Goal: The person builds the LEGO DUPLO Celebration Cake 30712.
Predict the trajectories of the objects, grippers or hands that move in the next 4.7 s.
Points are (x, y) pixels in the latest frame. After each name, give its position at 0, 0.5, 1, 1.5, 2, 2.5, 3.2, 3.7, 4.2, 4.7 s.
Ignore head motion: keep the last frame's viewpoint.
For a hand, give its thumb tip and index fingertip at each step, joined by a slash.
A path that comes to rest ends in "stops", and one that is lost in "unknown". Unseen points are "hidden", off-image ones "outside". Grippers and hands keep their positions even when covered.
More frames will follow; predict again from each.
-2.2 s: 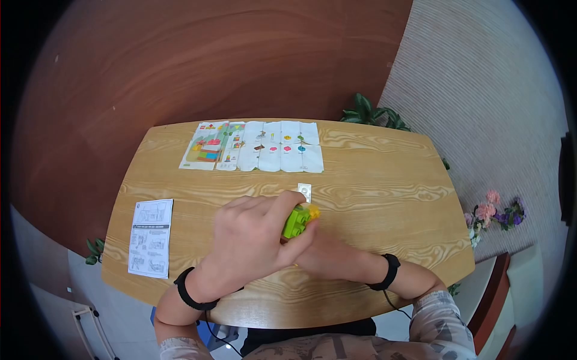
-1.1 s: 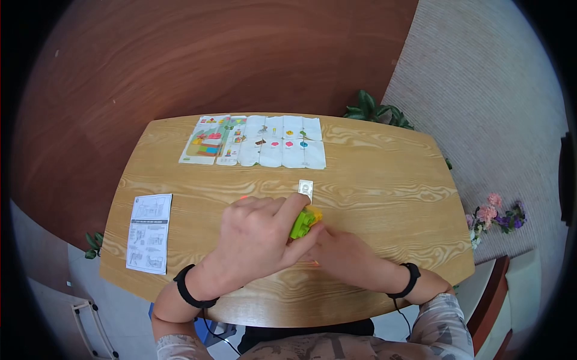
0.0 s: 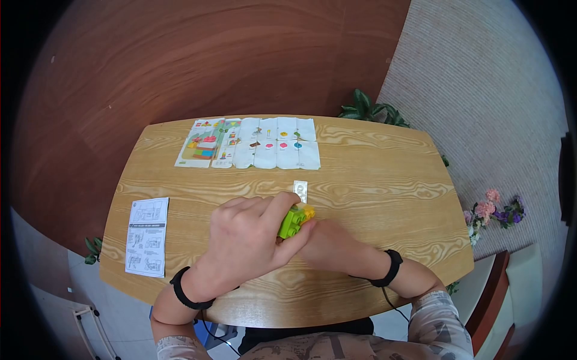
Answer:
green, yellow and brown brick stack: (294, 220) (292, 211) (294, 223) (303, 226) (309, 239) (306, 237) (305, 240) (301, 230) (300, 233) (297, 237)
flat brown plate brick: hidden hidden (322, 218) (328, 230) (335, 235) (332, 232) (327, 235) (333, 241) (332, 238) (329, 237)
coral square brick: (317, 250) (328, 240) (344, 225) (352, 232) (359, 234) (354, 235) (343, 239) (364, 239) (361, 229) (352, 234)
toy candle with yellow flame: (324, 260) (337, 253) (356, 242) (368, 246) (378, 245) (372, 244) (359, 249) (385, 241) (382, 226) (369, 220)
left hand: (305, 223)/(292, 205) (299, 217)/(290, 196) (307, 237)/(313, 209) (317, 245)/(315, 208) (327, 264)/(318, 220) (324, 260)/(313, 223) (321, 253)/(313, 222) (319, 248)/(310, 212) (332, 257)/(317, 211) (332, 257)/(316, 219)
right hand: (294, 246)/(294, 238) (290, 246)/(297, 240) (319, 239)/(330, 201) (326, 253)/(331, 211) (333, 260)/(341, 220) (329, 259)/(335, 225) (325, 259)/(325, 229) (343, 250)/(340, 240) (341, 242)/(334, 233) (334, 236)/(325, 236)

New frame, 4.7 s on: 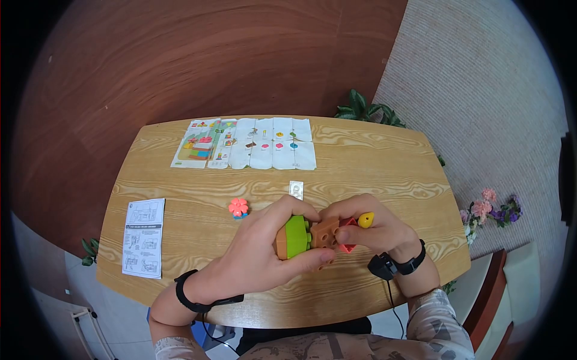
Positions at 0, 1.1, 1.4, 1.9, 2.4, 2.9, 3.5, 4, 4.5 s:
green, yellow and brown brick stack: (293, 238) (295, 231) (292, 230) (293, 230) (296, 228) (291, 223) (304, 243) stops
flat brown plate brick: (325, 237) (312, 216) (313, 219) (311, 223) (310, 219) (302, 213) hidden hidden hidden
coral square brick: (348, 234) (327, 239) (327, 244) (325, 241) (324, 239) (322, 237) hidden hidden hidden
toy candle with yellow flame: (365, 220) (345, 232) (346, 236) (339, 244) (331, 243) (329, 245) hidden hidden hidden
left hand: (328, 257)/(312, 219) (320, 238)/(305, 215) (321, 242)/(301, 209) (325, 241)/(302, 204) (322, 234)/(303, 202) (303, 230)/(298, 208) (306, 242)/(305, 224) stops
right hand: (330, 236)/(321, 236) (318, 219)/(315, 218) (319, 224)/(317, 224) (317, 244)/(310, 223) (321, 240)/(318, 223) (309, 248)/(312, 226) (275, 262)/(270, 246) (275, 267)/(264, 253) (279, 234)/(277, 217)

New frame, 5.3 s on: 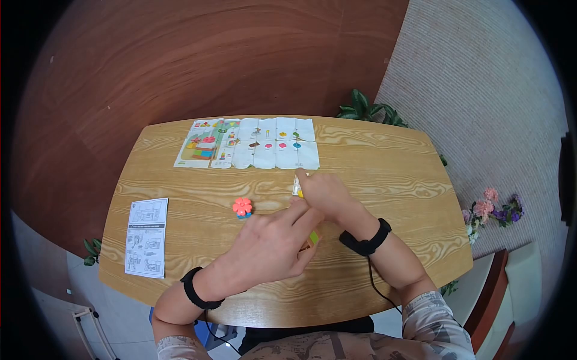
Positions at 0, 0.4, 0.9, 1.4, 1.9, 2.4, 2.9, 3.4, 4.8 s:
green, yellow and brown brick stack: (312, 238) (310, 238) (292, 216) (262, 210) (253, 209) (270, 209) (272, 214) (276, 222) (296, 226)
flat brown plate brick: hidden hidden (300, 207) (279, 202) (270, 202) (287, 202) (290, 207) (293, 214) (312, 223)
white curved brick: (298, 186) (296, 188) (305, 190) (313, 197) (301, 194) (305, 209) (304, 210) (305, 214) (319, 223)
coral square brick: hidden hidden hidden (344, 223) (329, 226) (328, 244) (325, 249) (320, 257) (337, 220)
toy candle with yellow flame: (300, 193) (297, 196) (307, 198) (367, 195) (356, 208) (341, 225) (340, 229) (335, 237) (364, 208)
left hand: (314, 239)/(314, 221) (313, 237)/(313, 221) (303, 218)/(299, 196) (306, 223)/(281, 177) (298, 216)/(276, 182) (304, 220)/(285, 182) (311, 226)/(282, 185) (311, 226)/(288, 193) (333, 245)/(310, 194)
right hand: (293, 201)/(305, 181) (293, 206)/(302, 189) (303, 198)/(305, 190) (344, 185)/(314, 176) (316, 208)/(308, 179) (306, 228)/(306, 199) (304, 231)/(306, 205) (302, 239)/(303, 213) (339, 194)/(337, 202)

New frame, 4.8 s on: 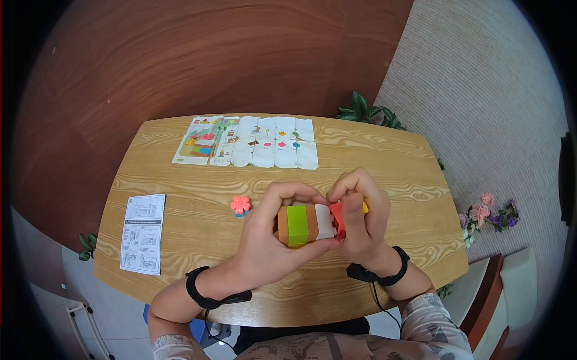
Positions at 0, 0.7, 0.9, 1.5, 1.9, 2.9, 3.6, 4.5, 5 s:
green, yellow and brown brick stack: (296, 225) (296, 229) (292, 230) (259, 208) (258, 214) (262, 207) (270, 213) (255, 197) (257, 200)
flat brown plate brick: (312, 222) (313, 226) (310, 228) (273, 205) (275, 215) (278, 207) (287, 213) (270, 196) (272, 199)
white curved brick: (324, 221) (324, 226) (322, 227) (291, 212) (290, 219) (294, 212) (302, 215) (284, 199) (287, 200)
coral square brick: (338, 220) (338, 223) (337, 226) (319, 223) (314, 239) (316, 223) (323, 228) (307, 205) (310, 207)
toy candle with yellow flame: (365, 208) (366, 214) (365, 217) (364, 231) (358, 243) (387, 207) (376, 211) (344, 199) (350, 206)
left hand: (332, 244)/(311, 193) (331, 246)/(314, 203) (331, 249)/(312, 202) (309, 225)/(286, 176) (314, 248)/(292, 185) (316, 232)/(290, 182) (322, 239)/(299, 192) (309, 211)/(278, 175) (311, 217)/(280, 176)
right hand: (341, 193)/(338, 202) (344, 200)/(342, 208) (343, 205)/(342, 212) (319, 243)/(313, 198) (319, 241)/(306, 215) (398, 198)/(379, 199) (353, 209)/(385, 194) (331, 206)/(330, 196) (331, 216)/(331, 201)

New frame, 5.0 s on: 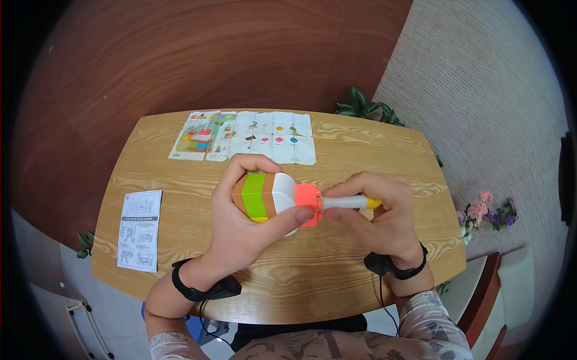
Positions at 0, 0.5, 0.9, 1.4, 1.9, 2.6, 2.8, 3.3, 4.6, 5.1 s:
green, yellow and brown brick stack: (253, 196) (251, 202) (287, 209) (303, 226) (312, 229) stops
flat brown plate brick: (268, 194) (267, 201) (304, 204) hidden hidden hidden hidden hidden hidden hidden
white curved brick: (284, 196) (281, 200) (316, 210) (307, 216) (310, 222) stops
coral square brick: (307, 203) (305, 208) (334, 214) (316, 215) stops
toy candle with yellow flame: (348, 202) (345, 209) (361, 216) (340, 211) (322, 207) stops
left hand: (307, 213)/(276, 171) (309, 218)/(273, 176) (319, 225)/(302, 179) (316, 227)/(323, 194) (318, 299)/(323, 290) (306, 300)/(288, 293) (306, 299)/(294, 293) (305, 299)/(287, 294) (76, 309)/(74, 298) (170, 301)/(156, 302)
right hand: (329, 213)/(329, 197) (318, 222)/(328, 209) (330, 232)/(335, 204) (318, 219)/(322, 208) (329, 272)/(330, 258) (310, 280)/(308, 269) (311, 281)/(309, 269) (311, 282)/(309, 269) (312, 280)/(309, 272) (312, 288)/(308, 267)

